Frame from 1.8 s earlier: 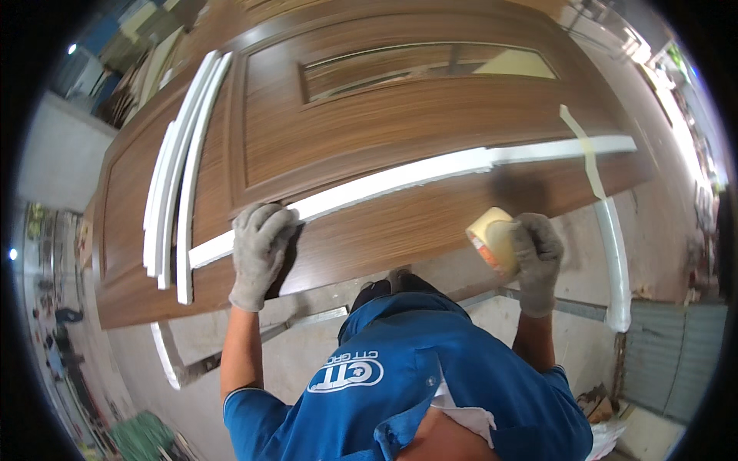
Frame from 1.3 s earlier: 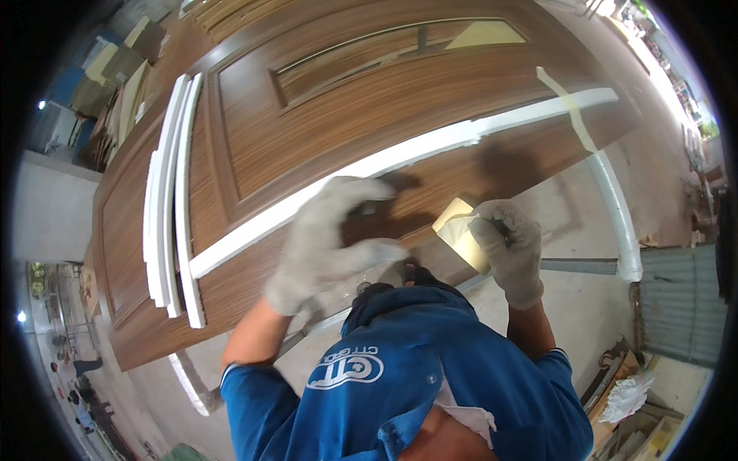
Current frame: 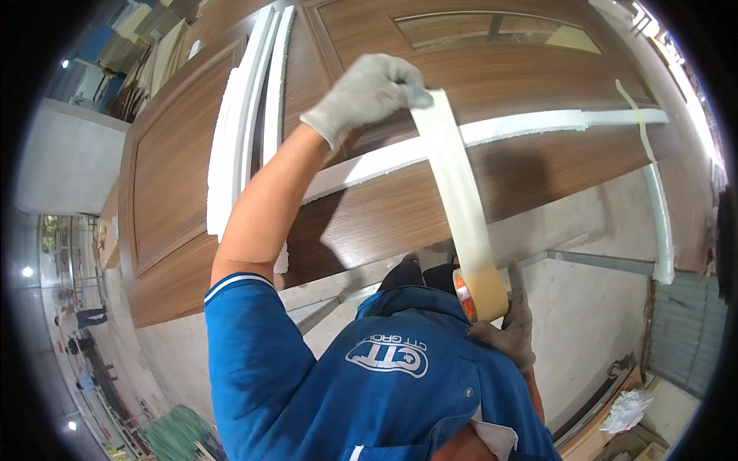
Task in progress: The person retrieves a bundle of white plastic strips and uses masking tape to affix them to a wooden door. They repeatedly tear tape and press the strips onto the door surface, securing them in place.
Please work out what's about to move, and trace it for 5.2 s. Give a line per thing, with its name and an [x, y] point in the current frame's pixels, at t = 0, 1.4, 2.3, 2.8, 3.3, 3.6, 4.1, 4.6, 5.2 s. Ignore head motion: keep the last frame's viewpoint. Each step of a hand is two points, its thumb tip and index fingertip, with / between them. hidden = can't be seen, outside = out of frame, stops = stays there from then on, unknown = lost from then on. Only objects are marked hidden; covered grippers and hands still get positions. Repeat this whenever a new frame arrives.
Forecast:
masking tape roll: [481, 294] [454, 264] [513, 276] [509, 284] [412, 333] [395, 337] [381, 354] [333, 382] [312, 365]
short white foam strip: [220, 150] [220, 150] [220, 150] [223, 126] [152, 175] [151, 205] stops
long white foam strip: [234, 127] [234, 127] [234, 127] [234, 127] [234, 127] [235, 112] [187, 125] [235, 262] [199, 262]
left hand: [428, 100]/[419, 101] [462, 201]/[457, 185] [443, 120]/[414, 101] [223, 138]/[221, 141] [177, 178]/[166, 168] [241, 149]/[222, 133] [176, 226]/[169, 198] [179, 288]/[178, 270] [190, 274]/[181, 265]
right hand: [466, 328]/[512, 259] [456, 247]/[459, 242] [522, 258]/[519, 260] [519, 261]/[517, 265] [423, 317]/[424, 319] [402, 322]/[407, 326] [388, 342]/[392, 347] [340, 376]/[344, 374] [314, 358]/[320, 355]

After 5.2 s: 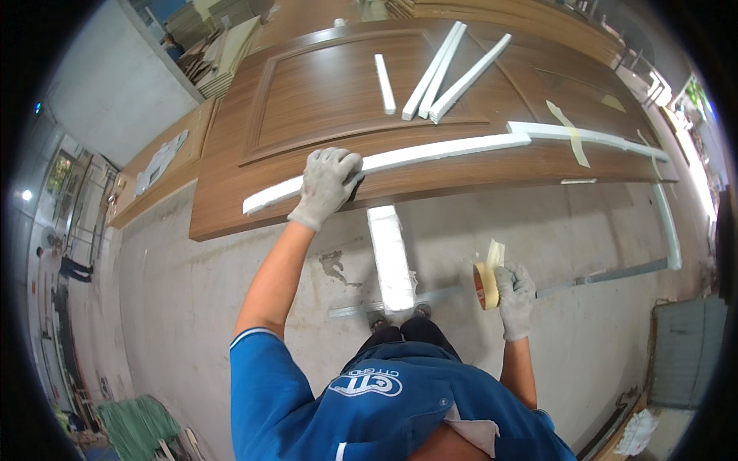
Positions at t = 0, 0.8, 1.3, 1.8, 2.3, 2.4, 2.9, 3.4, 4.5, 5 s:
masking tape roll: [487, 285] [409, 250] [447, 257] [417, 240] [342, 241] [338, 259] [345, 261] [341, 249] [411, 341] [422, 342]
short white foam strip: [385, 83] [385, 83] [385, 83] [385, 83] [385, 83] [385, 83] [385, 83] [385, 83] [413, 65] [411, 69]
long white foam strip: [386, 159] [383, 152] [375, 143] [396, 149] stops
left hand: [356, 173]/[353, 157] [398, 191]/[400, 169] [347, 154]/[344, 139] [412, 202]/[406, 201] [343, 139]/[345, 139] [337, 124]/[340, 125] [331, 118]/[333, 90] [346, 185]/[340, 175] [429, 87]/[421, 74] [430, 104]/[430, 87]
right hand: [500, 269]/[498, 271] [422, 232]/[426, 231] [462, 236]/[462, 242] [419, 235]/[427, 214] [317, 258]/[386, 228] [311, 267]/[383, 245] [332, 253]/[372, 236] [344, 233]/[354, 235] [428, 337]/[420, 345] [436, 338]/[434, 341]

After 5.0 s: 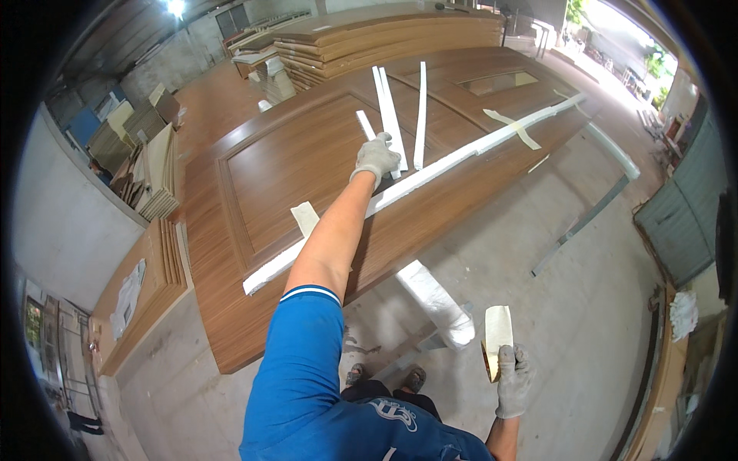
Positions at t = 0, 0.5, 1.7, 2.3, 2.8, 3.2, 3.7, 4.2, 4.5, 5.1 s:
masking tape roll: [494, 358] [492, 362] [581, 402] [603, 405] [658, 352] [659, 352] [672, 345] [675, 337] [677, 330] [679, 333]
left hand: [394, 158]/[386, 141] [401, 162]/[381, 148] [545, 293]/[538, 286] [627, 311]/[622, 307] [647, 279]/[641, 279] [679, 292]/[676, 290] [678, 304]/[677, 296] [668, 311]/[666, 304] [654, 287]/[652, 280] [673, 321]/[668, 321]
right hand: [505, 348]/[501, 352] [499, 354]/[500, 350] [595, 400]/[589, 399] [611, 407]/[607, 406] [664, 353]/[661, 353] [663, 354]/[660, 354] [674, 347]/[672, 347] [677, 338]/[675, 340] [680, 330]/[677, 332] [682, 334]/[679, 335]

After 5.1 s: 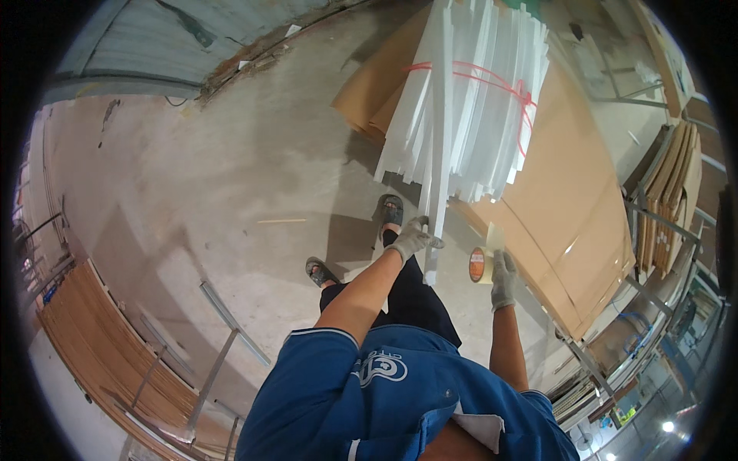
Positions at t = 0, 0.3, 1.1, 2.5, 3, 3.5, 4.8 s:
masking tape roll: [481, 265] [454, 265] [129, 185] [84, 338] [92, 383] [101, 399] [97, 396]
long white foam strip: hidden [416, 247] [68, 322] [156, 454] [119, 427] [113, 398] [116, 404]
long white foam strip: hidden [403, 239] [74, 332] [156, 455] [139, 440] stops
long white foam strip: [439, 144] [336, 209] [89, 367] [157, 458] [150, 441] stops
left hand: [437, 250]/[431, 226] [300, 310]/[300, 282] [119, 342]/[119, 351] [147, 434]/[157, 439] [125, 423]/[123, 428] [118, 406]/[121, 415] [102, 407]/[104, 407]
right hand: [498, 249]/[491, 251] [467, 247]/[463, 245] [116, 187]/[122, 185] [81, 342]/[83, 340] [88, 385]/[90, 384] [99, 400]/[100, 400] [95, 395]/[99, 396]

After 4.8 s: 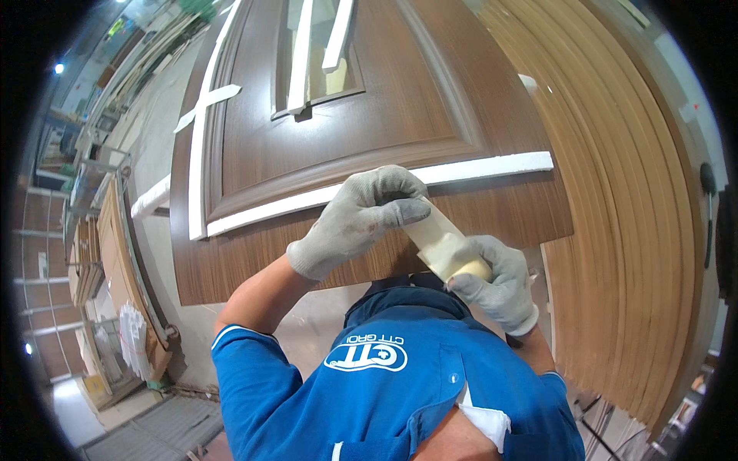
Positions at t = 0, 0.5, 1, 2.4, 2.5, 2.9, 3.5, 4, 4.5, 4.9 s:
masking tape roll: [464, 267] [443, 327] [417, 313] [584, 267] [596, 250] [625, 189] [573, 109] [569, 82] [522, 50] [496, 66]
long white foam strip: [340, 30] [340, 30] [340, 30] [344, 10] [344, 6] [441, 40] [409, 22] stops
left hand: [428, 220]/[427, 211] [395, 123]/[403, 119] [393, 127]/[397, 100] [345, 53]/[325, 36] [341, 55]/[330, 42] [456, 97]/[458, 78] [527, 92]/[489, 61] [534, 48]/[525, 50] [354, 21]/[343, 31] [384, 34]/[359, 21]
right hand: [447, 288]/[454, 259] [430, 350]/[478, 288] [404, 318]/[414, 293] [607, 266]/[598, 272] [617, 247]/[607, 253] [638, 181]/[632, 188] [575, 100]/[571, 105] [582, 82]/[543, 52] [533, 55]/[498, 28] [506, 68]/[474, 57]

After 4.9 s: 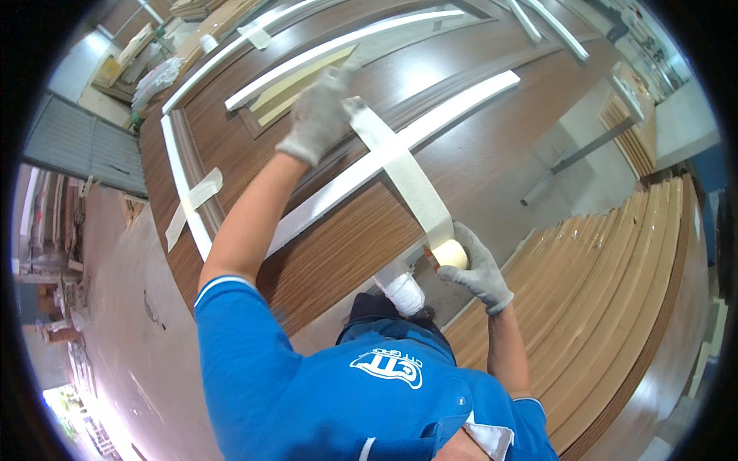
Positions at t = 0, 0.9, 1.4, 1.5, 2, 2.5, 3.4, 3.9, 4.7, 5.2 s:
masking tape roll: [446, 257] [453, 251] [579, 184] [589, 171] [616, 160] [608, 139] [607, 101] [595, 108] [562, 159] [549, 158]
long white foam strip: [334, 45] [334, 45] [334, 45] [354, 39] outside [589, 75] [559, 55] [543, 67] stops
left hand: [368, 109]/[360, 75] [432, 189]/[424, 180] [298, 64]/[291, 40] [298, 77]/[292, 58] [437, 15]/[430, 1] [561, 87]/[561, 81] [543, 69]/[540, 57] [580, 75]/[574, 74] [470, 57]/[458, 45] [542, 123]/[534, 116]
right hand: [441, 270]/[451, 226] [412, 265]/[425, 273] [592, 169]/[586, 172] [600, 158]/[594, 161] [627, 151]/[622, 153] [617, 131]/[612, 133] [612, 90]/[608, 93] [597, 106]/[586, 88] [571, 169]/[551, 148] [553, 150]/[539, 141]

